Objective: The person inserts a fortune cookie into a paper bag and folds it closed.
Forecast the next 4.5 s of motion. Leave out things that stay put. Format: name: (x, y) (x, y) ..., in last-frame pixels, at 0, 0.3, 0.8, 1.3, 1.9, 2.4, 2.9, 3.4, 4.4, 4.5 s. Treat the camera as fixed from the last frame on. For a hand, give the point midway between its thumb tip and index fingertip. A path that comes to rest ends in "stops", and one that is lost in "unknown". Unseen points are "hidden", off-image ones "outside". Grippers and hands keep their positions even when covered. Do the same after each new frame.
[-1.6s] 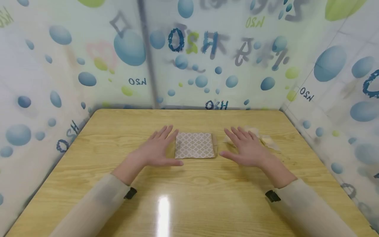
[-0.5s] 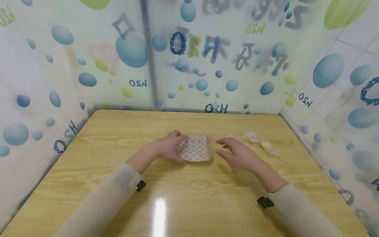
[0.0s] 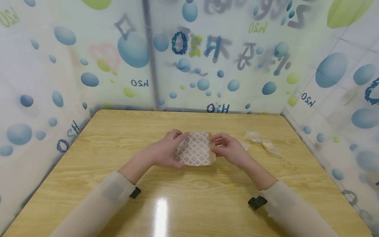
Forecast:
right hand: (207, 144) (207, 142) (205, 143) (202, 143) (201, 143) (201, 141) (203, 136) (200, 138) (204, 144) (204, 144)

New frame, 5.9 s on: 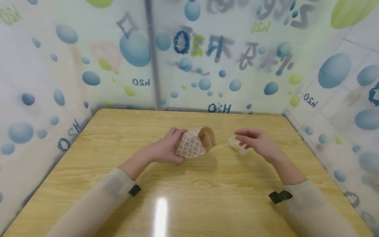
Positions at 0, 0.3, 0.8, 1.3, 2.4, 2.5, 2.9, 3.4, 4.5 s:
wrapped fortune cookie: (271, 146) (271, 146) (270, 146) (271, 149) (223, 135) (221, 135) (218, 141) (214, 142) (209, 141)
right hand: (234, 136) (267, 134) (269, 142) (268, 146) (224, 134) (221, 134) (217, 141) (214, 143) (211, 142)

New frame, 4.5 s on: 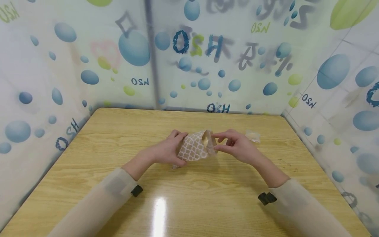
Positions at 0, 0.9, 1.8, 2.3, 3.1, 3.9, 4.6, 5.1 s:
wrapped fortune cookie: (253, 136) hidden (253, 137) (252, 138) (237, 134) (217, 144) (211, 142) (207, 139)
right hand: (210, 142) (238, 130) (250, 133) (248, 136) (235, 135) (215, 141) (206, 142) (212, 139)

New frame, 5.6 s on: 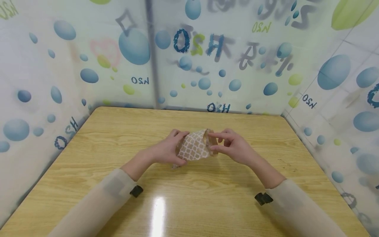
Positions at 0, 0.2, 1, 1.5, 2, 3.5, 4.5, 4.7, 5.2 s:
wrapped fortune cookie: (237, 145) (237, 145) (237, 145) (237, 145) (236, 146) (218, 142) (211, 141) stops
right hand: (207, 141) (206, 142) (227, 135) (238, 138) (232, 143) (217, 139) (216, 136) (216, 138) (213, 139)

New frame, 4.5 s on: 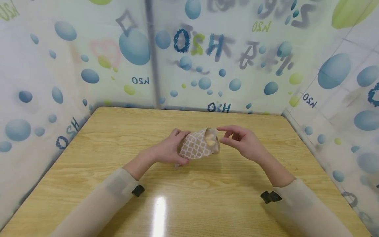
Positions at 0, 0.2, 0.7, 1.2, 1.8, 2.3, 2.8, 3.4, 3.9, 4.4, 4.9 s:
patterned paper bag: (196, 145) (197, 145) (196, 146) (196, 146) (196, 146) (193, 133) (204, 134) (200, 140) (199, 142) stops
wrapped fortune cookie: (211, 140) (211, 140) (210, 140) (209, 140) (204, 130) (201, 122) (205, 123) (201, 136) (201, 133) (201, 135) (200, 136)
left hand: (186, 146) (187, 146) (186, 146) (186, 146) (187, 146) (185, 139) (191, 136) (185, 138) (182, 138) (186, 147) (186, 147)
right hand: (216, 135) (216, 137) (213, 138) (207, 141) (205, 140) (209, 135) (209, 134) (212, 140) (213, 142) (209, 150) (209, 151)

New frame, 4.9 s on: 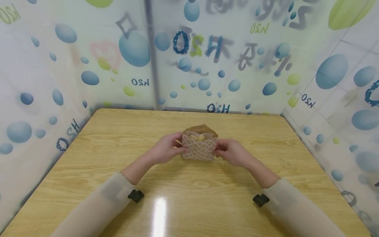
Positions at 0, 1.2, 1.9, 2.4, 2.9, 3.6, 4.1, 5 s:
patterned paper bag: (199, 145) (199, 144) (199, 147) (199, 148) (200, 148) (199, 149) (200, 152) (201, 155)
left hand: (185, 148) (187, 137) (192, 145) (192, 147) (192, 144) (193, 140) stops
right hand: (209, 151) (207, 138) (204, 146) (205, 147) (205, 139) (207, 140) stops

